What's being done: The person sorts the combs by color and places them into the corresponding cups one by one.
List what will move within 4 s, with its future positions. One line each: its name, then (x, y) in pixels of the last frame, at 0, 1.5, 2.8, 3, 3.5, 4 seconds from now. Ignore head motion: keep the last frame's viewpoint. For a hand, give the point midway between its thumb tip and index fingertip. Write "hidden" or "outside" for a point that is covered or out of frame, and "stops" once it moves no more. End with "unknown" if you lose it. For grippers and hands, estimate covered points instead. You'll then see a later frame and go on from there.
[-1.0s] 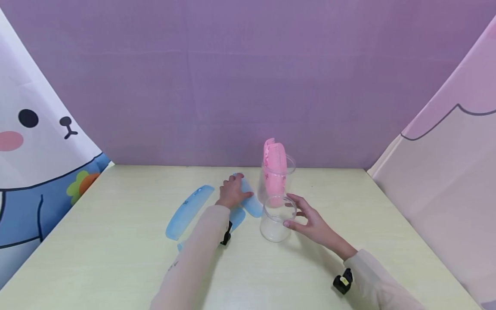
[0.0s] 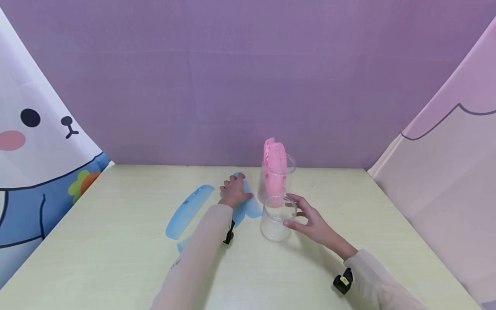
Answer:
translucent blue comb: (251, 200) (249, 193) (246, 189) (245, 186) (244, 177) (243, 168)
left hand: (247, 186) (248, 187) (236, 175) (236, 173) (235, 166) (235, 158)

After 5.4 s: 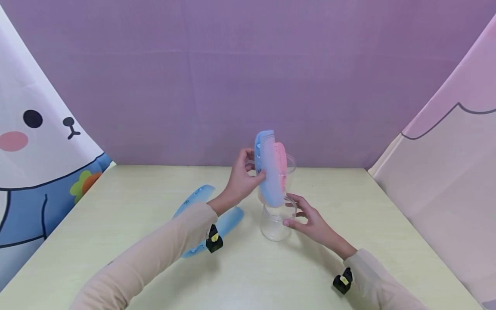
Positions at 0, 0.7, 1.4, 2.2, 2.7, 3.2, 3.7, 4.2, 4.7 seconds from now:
translucent blue comb: (269, 169) (276, 188) (277, 197) (276, 202) stops
translucent blue comb: (222, 226) (222, 226) (222, 226) (222, 226) (222, 226) (222, 226) (222, 226) (222, 226) (213, 234)
left hand: (259, 162) (269, 181) (273, 187) (271, 188) (270, 188) (259, 193) (239, 207) (232, 215) (231, 215)

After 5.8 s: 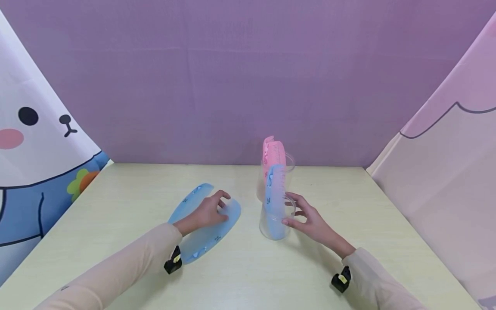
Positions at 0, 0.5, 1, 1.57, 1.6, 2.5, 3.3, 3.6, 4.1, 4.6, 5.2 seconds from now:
translucent blue comb: (212, 234) (212, 230) (217, 217) (228, 194) (228, 193) (250, 162) (271, 173) (274, 184) (275, 195) (276, 200) (276, 201)
left hand: (228, 208) (227, 202) (227, 187) (227, 166) (226, 164) (235, 143) (257, 156) (262, 164) (267, 175) (266, 178) (264, 179)

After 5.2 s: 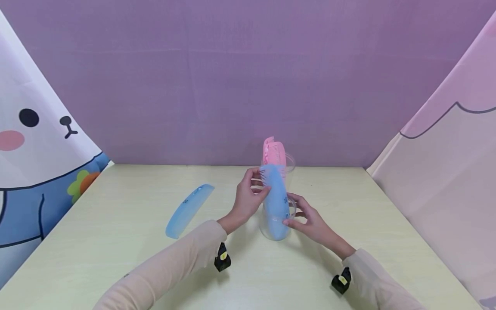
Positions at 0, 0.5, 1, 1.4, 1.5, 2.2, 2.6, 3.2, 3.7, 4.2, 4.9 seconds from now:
left hand: (265, 179) (265, 181) (253, 185) (235, 193) (230, 194) (200, 193) (198, 193) (199, 192) (200, 192) (198, 185) (199, 177)

